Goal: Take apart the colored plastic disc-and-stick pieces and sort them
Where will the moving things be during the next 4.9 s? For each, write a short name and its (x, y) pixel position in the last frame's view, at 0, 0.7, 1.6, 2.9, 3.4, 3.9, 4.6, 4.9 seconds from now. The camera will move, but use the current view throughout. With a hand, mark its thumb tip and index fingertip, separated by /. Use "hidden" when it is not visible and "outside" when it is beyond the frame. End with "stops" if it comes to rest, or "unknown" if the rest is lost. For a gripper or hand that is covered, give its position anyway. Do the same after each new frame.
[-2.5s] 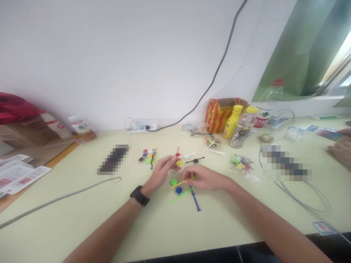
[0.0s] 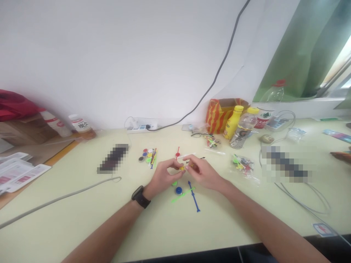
yellow plastic disc: (183, 167) (184, 164) (183, 162) (196, 164) (195, 162) (196, 162) (196, 162) hidden
yellow plastic stick: (184, 168) (184, 170) (184, 164) (195, 164) (194, 162) (193, 163) (193, 163) hidden
green plastic disc: (174, 183) (174, 183) (174, 183) hidden (173, 179) (175, 173) (178, 163) (178, 161)
green plastic stick: (181, 196) (181, 196) (181, 196) (181, 196) (181, 196) (180, 192) (178, 186) (182, 174)
left hand: (184, 171)/(182, 171) (184, 168)/(184, 164) (182, 165)/(182, 162) (184, 176)/(181, 176) (175, 182)/(182, 178) (183, 170)/(184, 169) (181, 162)/(180, 161) (175, 156)/(180, 158)
right hand: (188, 169)/(183, 162) (191, 159)/(188, 153) (190, 161)/(190, 156) (198, 167)/(200, 168) (198, 164)/(196, 163) unknown

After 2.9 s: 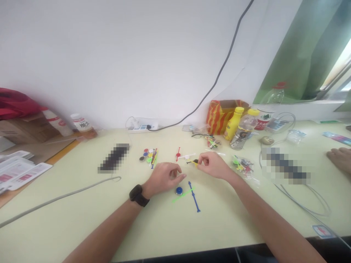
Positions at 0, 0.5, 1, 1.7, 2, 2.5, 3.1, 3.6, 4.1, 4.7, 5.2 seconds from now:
green plastic disc: hidden (174, 178) (176, 172) (179, 163) (179, 161) (183, 162) (185, 162) (185, 164) (184, 165) (183, 166) (184, 162)
green plastic stick: (182, 195) (182, 195) (181, 191) (179, 186) (183, 174) (183, 163) (184, 164) (182, 166) (183, 167) (183, 168) (184, 164)
left hand: (185, 176)/(181, 176) (175, 182)/(183, 178) (184, 170)/(185, 169) (181, 162)/(181, 161) (176, 156)/(181, 158) (184, 170)/(186, 159) (185, 167)/(187, 160) (185, 169)/(187, 164) (186, 171)/(186, 171) (183, 165)/(184, 163) (182, 164)/(182, 160)

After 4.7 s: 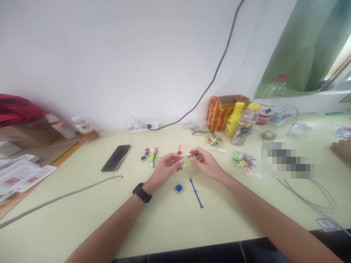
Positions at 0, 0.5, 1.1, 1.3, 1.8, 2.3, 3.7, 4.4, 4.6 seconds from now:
green plastic disc: (184, 164) (185, 159) (186, 160) (186, 160) (187, 161) (186, 160) (186, 160) (189, 168) (191, 165)
green plastic stick: (184, 166) (185, 162) (187, 165) (187, 164) (187, 167) (186, 162) (188, 166) (187, 167) (191, 163)
left hand: (184, 163)/(184, 161) (182, 162)/(183, 158) (184, 165)/(185, 158) (186, 166)/(185, 161) (185, 164)/(184, 162) (185, 163)/(183, 161) (184, 163)/(183, 162) (187, 171)/(183, 175) (188, 188)/(180, 183)
right hand: (191, 158)/(190, 156) (191, 159)/(190, 148) (189, 159)/(189, 155) (188, 162)/(187, 157) (192, 159)/(189, 147) (193, 155)/(190, 155) (189, 160)/(190, 155) (192, 170)/(191, 170) (196, 166)/(192, 165)

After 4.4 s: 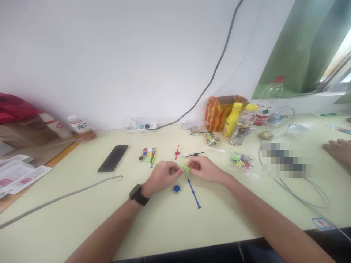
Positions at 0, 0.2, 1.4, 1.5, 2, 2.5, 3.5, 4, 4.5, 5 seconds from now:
green plastic stick: (185, 167) (189, 164) hidden hidden hidden hidden (194, 171) stops
blue plastic disc: (177, 188) (177, 185) (182, 165) (181, 166) (182, 165) (182, 167) (181, 163) (181, 161) (179, 159) (178, 158)
blue plastic stick: (194, 194) (194, 194) (183, 178) (182, 174) (180, 167) (180, 169) (182, 165) (181, 162) (179, 160) (178, 158)
left hand: (184, 171)/(181, 175) (185, 189)/(178, 184) (185, 176)/(185, 164) (186, 177)/(187, 165) (185, 169)/(187, 164) (185, 170)/(185, 168) (181, 164)/(181, 161) (181, 162)/(180, 160) (180, 161)/(177, 161) (176, 157)/(177, 156)
right hand: (190, 170)/(188, 170) (193, 167)/(190, 165) (189, 177)/(187, 181) (188, 171)/(186, 175) (188, 166)/(187, 165) (188, 167)/(187, 165) (197, 151)/(193, 150) (189, 157)/(192, 162) (191, 156)/(193, 161) (193, 155)/(196, 159)

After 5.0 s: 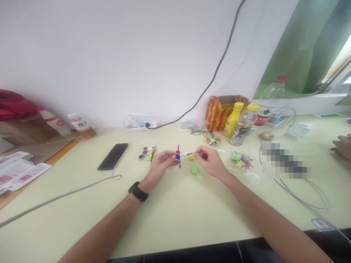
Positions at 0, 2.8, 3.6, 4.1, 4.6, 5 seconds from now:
blue plastic disc: (178, 157) (181, 166) stops
blue plastic stick: (179, 157) (181, 166) stops
clear plastic bag: hidden hidden hidden hidden (201, 127) (196, 148)
left hand: (177, 156)/(178, 155) (182, 170)/(185, 166) unknown

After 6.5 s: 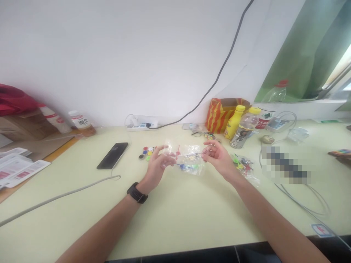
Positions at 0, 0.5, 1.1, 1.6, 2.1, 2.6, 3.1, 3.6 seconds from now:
green plastic disc: (195, 167) (195, 167) (195, 167) (195, 167) (195, 167) (197, 167) (202, 150) (190, 162)
green plastic stick: hidden hidden hidden hidden hidden (199, 167) (207, 151) (192, 163)
clear plastic bag: (189, 159) (185, 158) (179, 160) (174, 157) (169, 155) (166, 156) (167, 156) (170, 156)
left hand: (171, 155)/(169, 150) (174, 153)/(173, 146) (164, 147)/(174, 143) (171, 155)/(165, 138) (159, 146)/(162, 139) (152, 143)/(165, 142) (152, 142)/(164, 145) (155, 143)/(164, 146)
right hand: (201, 155)/(205, 146) (201, 157)/(202, 159) (192, 179)/(182, 163) (189, 184)/(181, 159) (197, 166)/(194, 157) (196, 168)/(195, 169) (207, 154)/(207, 153) (197, 167)/(190, 168)

